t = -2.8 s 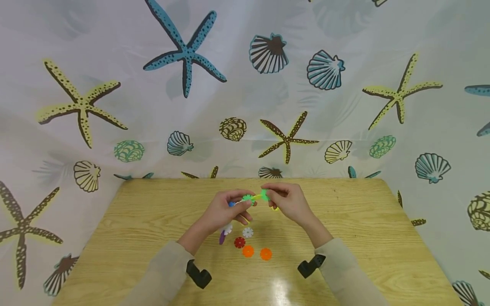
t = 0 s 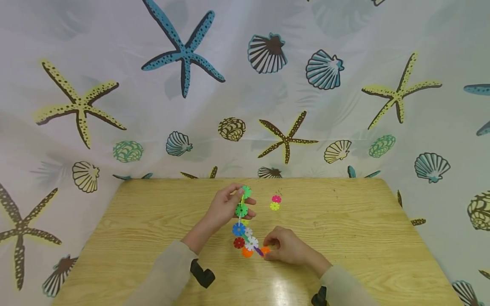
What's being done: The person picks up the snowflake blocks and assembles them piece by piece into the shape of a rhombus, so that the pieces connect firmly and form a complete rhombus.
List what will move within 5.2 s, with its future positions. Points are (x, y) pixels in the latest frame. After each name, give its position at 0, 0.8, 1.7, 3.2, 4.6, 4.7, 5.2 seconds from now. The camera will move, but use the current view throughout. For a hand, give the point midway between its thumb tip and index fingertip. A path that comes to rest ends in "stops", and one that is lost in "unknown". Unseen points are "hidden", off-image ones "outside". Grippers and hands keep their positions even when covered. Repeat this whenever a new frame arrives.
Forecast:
orange snowflake block: (265, 251) (268, 216) (256, 200) (251, 204) (248, 202) stops
yellow snowflake block: (275, 206) (275, 206) (275, 206) (275, 206) (275, 211) (271, 210) (261, 210)
right hand: (249, 242) (253, 207) (245, 197) (259, 195) (259, 203) (257, 203) (249, 202)

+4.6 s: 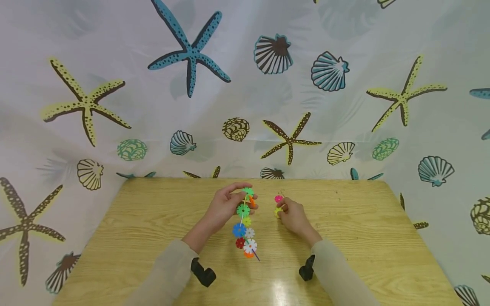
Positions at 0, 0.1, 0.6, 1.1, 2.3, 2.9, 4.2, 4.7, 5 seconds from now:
green snowflake block: (249, 192) (248, 191) (247, 190) (249, 190) (245, 194) (238, 202) (233, 200) stops
orange snowflake block: (252, 202) (251, 202) (251, 201) (253, 200) (250, 203) (247, 206) (243, 204) (241, 201) (241, 200)
yellow snowflake block: (278, 212) (274, 210) (265, 210) (257, 210) (255, 208) (255, 209) (252, 207) (249, 203) (249, 203)
pink snowflake block: (279, 199) (279, 199) hidden hidden hidden hidden (280, 204) (273, 202) (267, 203)
left hand: (237, 185) (236, 184) (236, 183) (237, 183) (237, 188) (240, 201) (237, 199) (235, 196) (235, 195)
right hand: (262, 204) (259, 203) (252, 202) (245, 201) (245, 200) (244, 199) (264, 199) (258, 198) (252, 199)

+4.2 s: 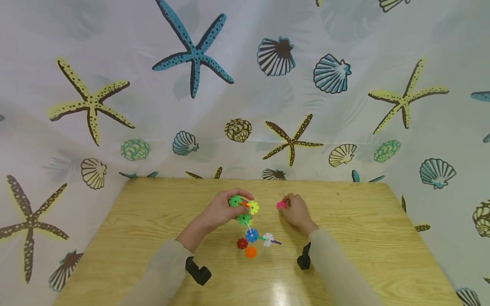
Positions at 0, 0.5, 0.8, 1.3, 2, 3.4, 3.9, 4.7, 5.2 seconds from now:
green snowflake block: (235, 201) (232, 198) (233, 198) (235, 198) (233, 203) (222, 200) stops
orange snowflake block: (245, 204) (242, 201) (243, 201) (245, 201) (243, 204) (231, 200) stops
yellow snowflake block: (253, 207) (251, 204) (251, 203) (254, 203) (252, 206) (241, 201) stops
pink snowflake block: (281, 205) (275, 203) (269, 204) (263, 204) (260, 207) (250, 204) stops
white snowflake block: (250, 233) (250, 233) (250, 233) (250, 233) (250, 233) hidden hidden (260, 217) (262, 207)
right hand: (265, 200) (260, 198) (254, 199) (249, 202) (246, 204) (240, 222) (241, 222) (246, 208) (248, 199)

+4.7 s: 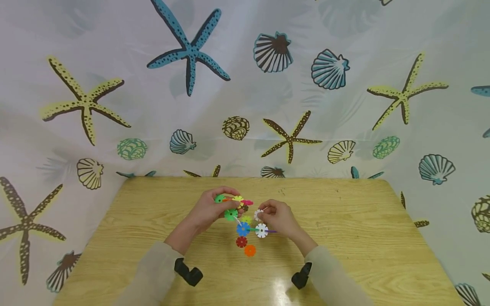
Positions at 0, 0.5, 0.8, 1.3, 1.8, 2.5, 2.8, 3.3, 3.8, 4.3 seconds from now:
multicolored snowflake block assembly: (238, 218) (238, 218) (238, 218) (239, 218) (238, 220) (243, 221) (244, 224) (240, 234) (239, 238) (235, 237)
green snowflake block: (219, 199) (220, 199) (220, 199) (221, 200) (223, 199) (226, 204) (224, 214) (221, 232) (218, 238) (213, 237)
yellow snowflake block: (238, 200) (238, 199) (238, 199) (239, 200) (239, 200) (244, 207) (242, 210) (239, 218) (237, 227) (232, 227)
pink snowflake block: (248, 202) (248, 203) (248, 203) (249, 203) (250, 205) (252, 204) (252, 208) (249, 212) hidden hidden
white snowflake block: (259, 215) (260, 205) (259, 205) (259, 204) (257, 206) (259, 204) (258, 206) (252, 211) (250, 212) (245, 212)
left hand: (228, 194) (228, 194) (228, 194) (229, 195) (231, 195) (235, 195) (236, 202) (239, 206) (237, 209) (232, 208)
right hand: (244, 207) (246, 198) (245, 198) (245, 197) (244, 199) (245, 197) (244, 198) (240, 201) (239, 203) (239, 197)

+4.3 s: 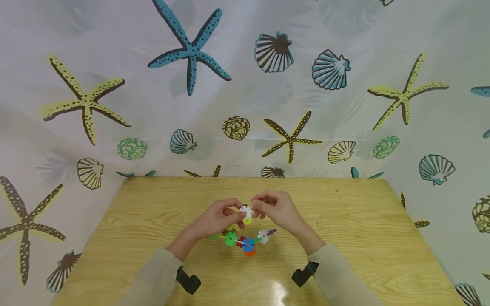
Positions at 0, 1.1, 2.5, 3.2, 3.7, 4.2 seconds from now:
yellow snowflake block: (232, 227) (222, 222) (225, 221) stops
white snowflake block: (246, 212) (237, 207) (241, 207) stops
yellow snowflake block: (247, 221) (247, 221) (256, 203) (252, 204) stops
right hand: (239, 197) (236, 213) (243, 199) (241, 201) (238, 201) (236, 202)

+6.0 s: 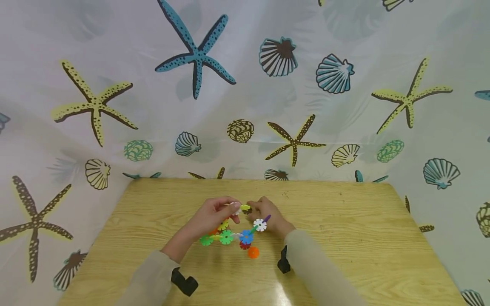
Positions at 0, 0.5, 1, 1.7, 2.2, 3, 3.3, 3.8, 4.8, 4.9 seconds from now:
green snowflake block: (206, 241) (205, 239) (207, 237) (210, 237) (211, 237) (217, 237) (217, 241) (214, 245) (211, 239) (211, 239)
orange snowflake block: (214, 233) (213, 231) (215, 230) (217, 230) (219, 230) (224, 232) (225, 232) (220, 235) (216, 230) (216, 230)
white snowflake block: (236, 208) (234, 208) (235, 205) (238, 204) (239, 205) (241, 201) (240, 205) (235, 206) (226, 200) (226, 200)
yellow snowflake block: (245, 207) (244, 207) (245, 205) (248, 204) (248, 204) (252, 202) (250, 204) (244, 204) (235, 196) (235, 196)
brown snowflake block: (248, 210) (252, 215) (261, 204) (258, 203) (258, 204) (259, 203) (258, 204) (253, 204) (243, 193) (244, 193)
left hand: (229, 200) (228, 199) (230, 198) (232, 197) (233, 197) (237, 197) (241, 201) (240, 201) (232, 192) (232, 192)
right hand: (235, 203) (238, 209) (247, 196) (246, 195) (246, 196) (246, 195) (245, 196) (251, 192) (239, 243) (238, 243)

